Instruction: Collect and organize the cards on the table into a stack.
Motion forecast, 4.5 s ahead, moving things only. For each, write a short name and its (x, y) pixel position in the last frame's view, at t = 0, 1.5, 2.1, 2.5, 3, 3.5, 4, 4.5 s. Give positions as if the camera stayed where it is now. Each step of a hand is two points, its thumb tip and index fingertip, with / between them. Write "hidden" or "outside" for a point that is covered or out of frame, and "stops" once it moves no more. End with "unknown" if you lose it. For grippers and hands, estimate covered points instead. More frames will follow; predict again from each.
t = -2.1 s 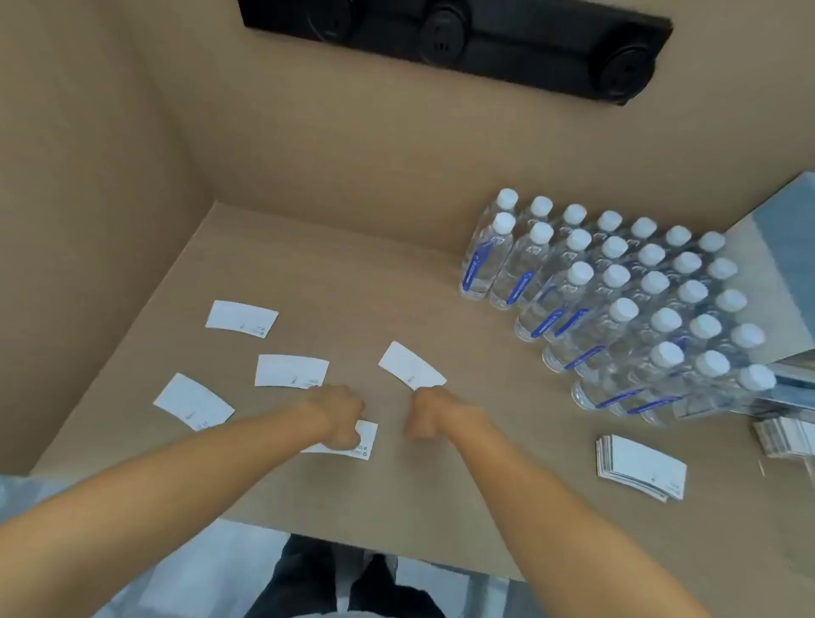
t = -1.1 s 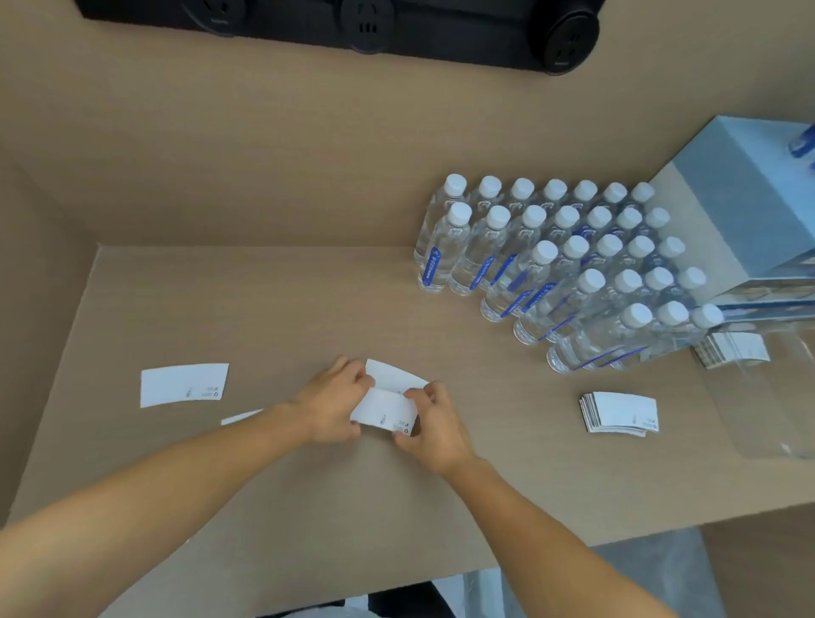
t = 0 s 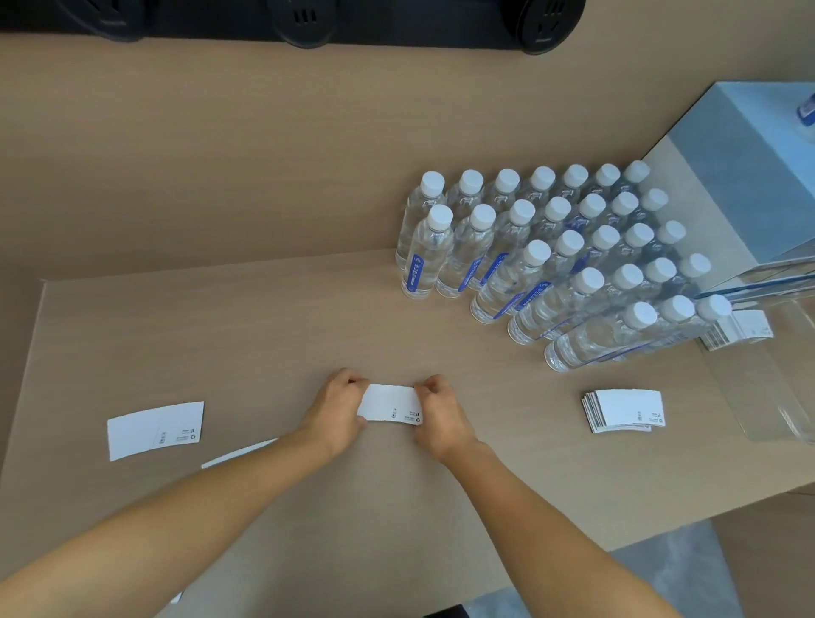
white card: hidden (132, 589) (107, 594) (111, 594) (147, 595) (266, 541) (383, 492) (401, 434)
left hand: (360, 412)/(366, 385) outside/(116, 583) outside/(66, 599) outside/(98, 554) (123, 616)/(114, 582) (243, 559)/(235, 515) (355, 507)/(353, 464) (370, 449)/(364, 419)
right hand: (419, 405)/(417, 399) (225, 532)/(213, 497) (145, 604)/(164, 536) (154, 603)/(157, 552) (199, 586)/(190, 541) (309, 544)/(308, 496) (415, 506)/(417, 463) (430, 448)/(427, 406)

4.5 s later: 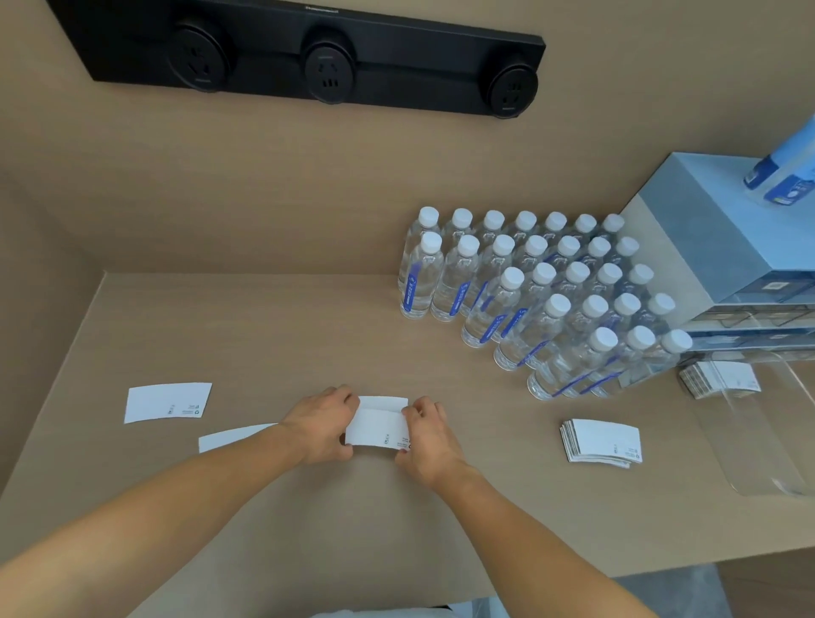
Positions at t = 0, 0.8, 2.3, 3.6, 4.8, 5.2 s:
white card: (378, 428) (372, 410) (370, 413) (370, 413) hidden hidden
white card: (234, 437) (234, 437) (240, 446) (283, 445) (374, 413) (375, 413)
left hand: (349, 441)/(348, 414) (348, 427)/(352, 406) (180, 475)/(188, 438) (233, 462)/(239, 436) (342, 422)/(340, 398) (343, 424)/(338, 398)
right hand: (405, 448)/(407, 411) (408, 413)/(400, 400) (259, 455)/(258, 423) (308, 455)/(304, 428) (406, 422)/(398, 396) (405, 419)/(394, 391)

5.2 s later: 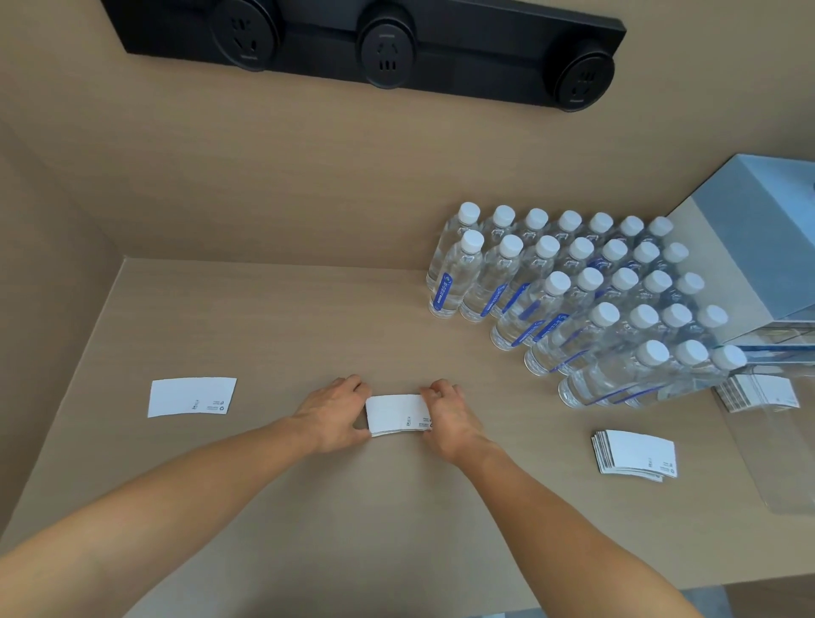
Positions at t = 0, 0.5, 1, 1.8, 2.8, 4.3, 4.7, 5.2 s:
white card: (399, 413) (428, 412) (428, 412) (428, 412) hidden hidden hidden hidden
white card: (192, 396) (192, 396) (198, 394) (187, 409) (350, 407) (403, 412) (403, 439) (399, 438)
left hand: (372, 427)/(366, 399) (295, 426)/(294, 398) (164, 422)/(163, 392) (145, 428)/(148, 402) (318, 426)/(315, 398) (372, 411)/(366, 412) (373, 448)/(374, 446) (371, 455)/(370, 448)
right hand: (436, 424)/(423, 393) (365, 422)/(361, 394) (237, 414)/(241, 387) (222, 419)/(224, 388) (379, 423)/(376, 387) (437, 403)/(439, 405) (447, 432)/(431, 428) (428, 460)/(423, 431)

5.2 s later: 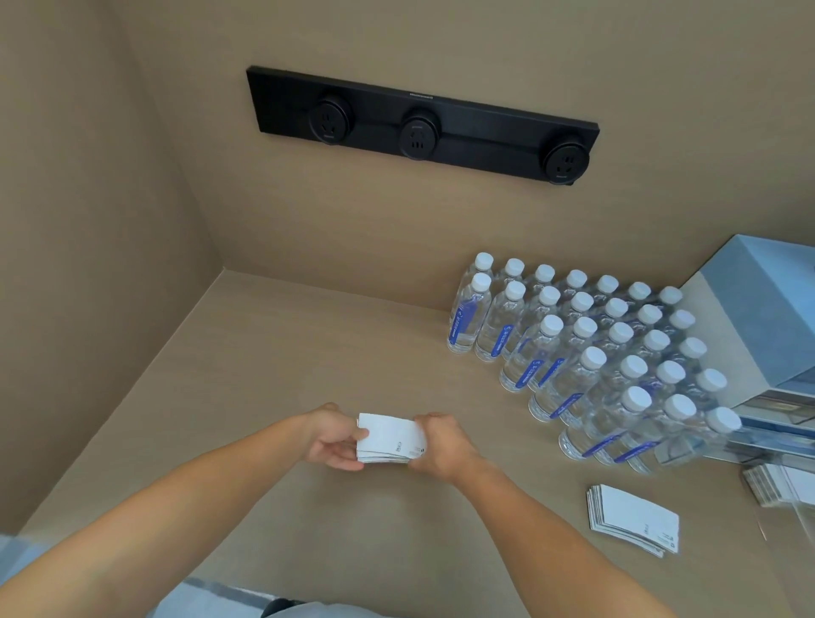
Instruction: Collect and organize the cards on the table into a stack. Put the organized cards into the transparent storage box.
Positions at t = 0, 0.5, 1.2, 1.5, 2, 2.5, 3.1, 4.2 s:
white card: (391, 437) (394, 462) (413, 531) (480, 541) (670, 519) (657, 509) hidden hidden
left hand: (362, 440)/(364, 439) (372, 477)/(378, 444) (369, 537)/(386, 507) (432, 542)/(441, 521) (631, 522)/(632, 501) (632, 526)/(618, 489) (612, 530)/(599, 494) (633, 555)/(597, 489)
right hand: (411, 458)/(413, 435) (417, 491)/(420, 457) (436, 574)/(444, 536) (507, 586)/(511, 548) (694, 550)/(689, 537) (683, 550)/(676, 516) (673, 548)/(666, 525) (670, 562)/(662, 503)

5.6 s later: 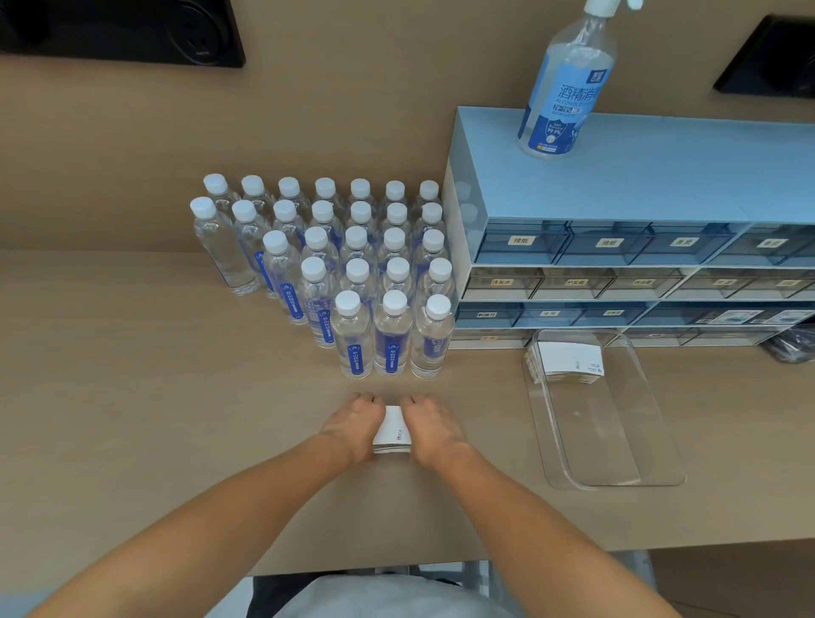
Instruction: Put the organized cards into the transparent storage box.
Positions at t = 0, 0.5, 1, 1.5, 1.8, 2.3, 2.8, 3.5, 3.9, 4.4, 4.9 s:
stack of white cards: (392, 429) (390, 430) (392, 432) (389, 436) (388, 436) (416, 458) (572, 427) (610, 398) (594, 400) (592, 411) (596, 413)
left hand: (374, 450)/(375, 409) (375, 450)/(375, 420) (379, 467)/(370, 411) (373, 410)/(377, 424) (367, 438)/(358, 437) (393, 461)/(391, 455) (546, 419)/(540, 416) (583, 401)/(577, 399) (574, 400)/(557, 393) (574, 374)/(564, 392) (574, 370)/(558, 376)
right hand: (419, 445)/(409, 409) (418, 442)/(410, 412) (405, 466)/(413, 402) (405, 421)/(414, 422) (411, 434)/(418, 428) (445, 459)/(447, 449) (597, 431)/(594, 421) (629, 396)/(618, 387) (622, 375)/(611, 366) (613, 387)/(597, 382) (606, 381)/(597, 388)

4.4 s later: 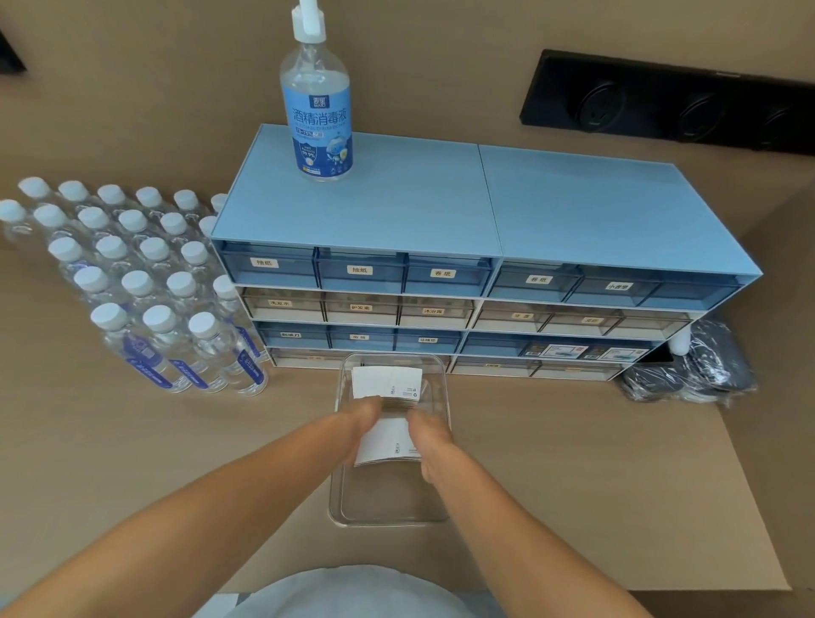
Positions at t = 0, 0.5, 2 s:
left hand: (384, 401)/(383, 419) (372, 397)/(369, 402) (362, 449)/(366, 426)
right hand: (411, 417)/(407, 411) (405, 410)/(408, 417) (419, 445)/(402, 420)

